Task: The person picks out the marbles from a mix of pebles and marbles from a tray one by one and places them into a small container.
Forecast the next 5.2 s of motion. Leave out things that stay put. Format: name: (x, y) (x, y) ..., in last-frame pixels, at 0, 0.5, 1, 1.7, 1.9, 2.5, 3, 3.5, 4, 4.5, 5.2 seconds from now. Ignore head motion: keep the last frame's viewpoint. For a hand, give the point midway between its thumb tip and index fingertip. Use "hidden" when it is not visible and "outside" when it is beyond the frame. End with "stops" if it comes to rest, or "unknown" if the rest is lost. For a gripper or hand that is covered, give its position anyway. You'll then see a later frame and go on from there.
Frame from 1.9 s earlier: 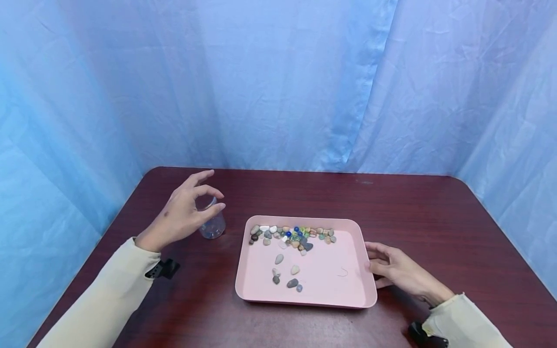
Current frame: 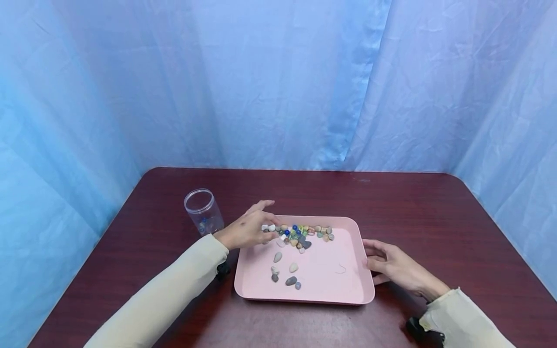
clear greenish glass marble: (281, 232) (281, 232) (280, 232) (281, 232) (281, 232) (272, 230) (262, 219) (247, 212) (234, 203) (217, 195) (199, 194)
left hand: (283, 231) (285, 232) (286, 232) (286, 236) (285, 236) (278, 233) (264, 221) (251, 215) (238, 206) (220, 198) (204, 198)

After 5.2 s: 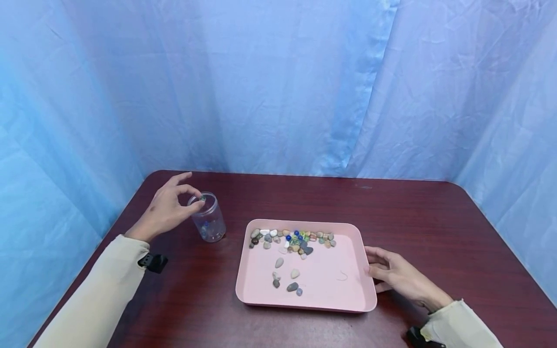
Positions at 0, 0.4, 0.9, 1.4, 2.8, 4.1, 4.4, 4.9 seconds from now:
left hand: (207, 201) (208, 202) (217, 201) (226, 200) (259, 209) (284, 237) (287, 240) (291, 246)

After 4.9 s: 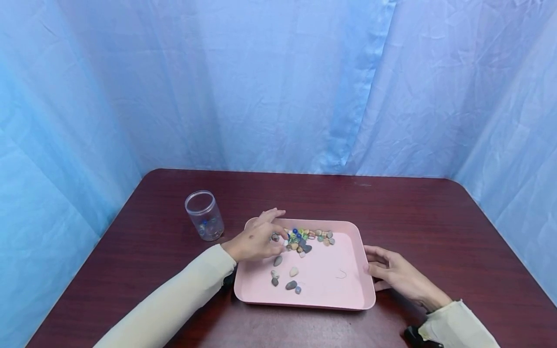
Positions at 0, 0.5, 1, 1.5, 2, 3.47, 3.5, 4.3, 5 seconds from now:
clear glass marble with reddish swirl: (289, 247) (289, 247) (289, 248) (288, 247) (283, 241) (255, 212) (254, 211) (219, 199) (204, 199)
left hand: (290, 245) (293, 247) (293, 250) (289, 250) (286, 242) (258, 214) (257, 213) (224, 201) (208, 201)

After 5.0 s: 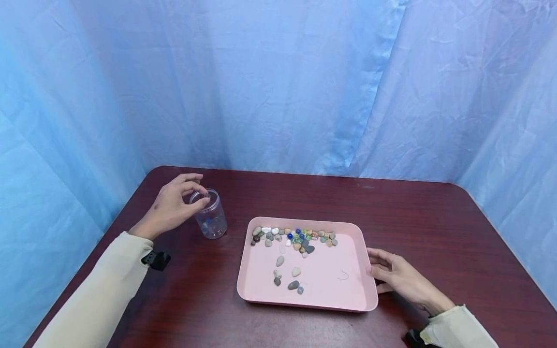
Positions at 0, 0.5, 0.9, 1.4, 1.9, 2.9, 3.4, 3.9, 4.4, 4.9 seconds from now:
left hand: (213, 199) (218, 198) (226, 199) (238, 200) (250, 203) (276, 219) (285, 228) (292, 233) stops

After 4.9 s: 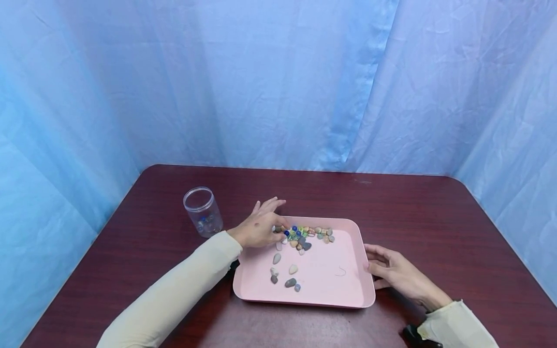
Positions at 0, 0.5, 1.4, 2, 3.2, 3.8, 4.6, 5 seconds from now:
dark blue glass marble: (286, 233) (285, 234) (281, 234) (281, 228) (259, 203) (245, 196) (213, 189) (203, 190)
left hand: (291, 233) (291, 234) (287, 234) (287, 229) (264, 207) (249, 198) (218, 192) (210, 190)

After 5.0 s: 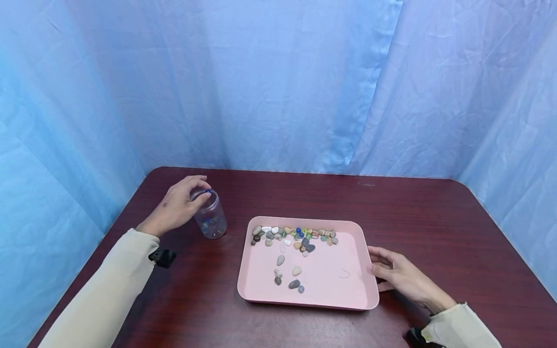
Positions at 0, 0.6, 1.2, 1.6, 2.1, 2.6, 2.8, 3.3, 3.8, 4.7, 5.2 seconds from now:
clear gray-green glass marble: (284, 235) (284, 235) (284, 235) (284, 235) (284, 235) (284, 235) (284, 235) (284, 234) (284, 237) (278, 229) (272, 223)
left hand: (216, 192) (227, 191) (255, 201) (272, 212) (284, 227) (289, 233) (289, 235) (289, 235) (288, 239) (282, 232) (275, 224)

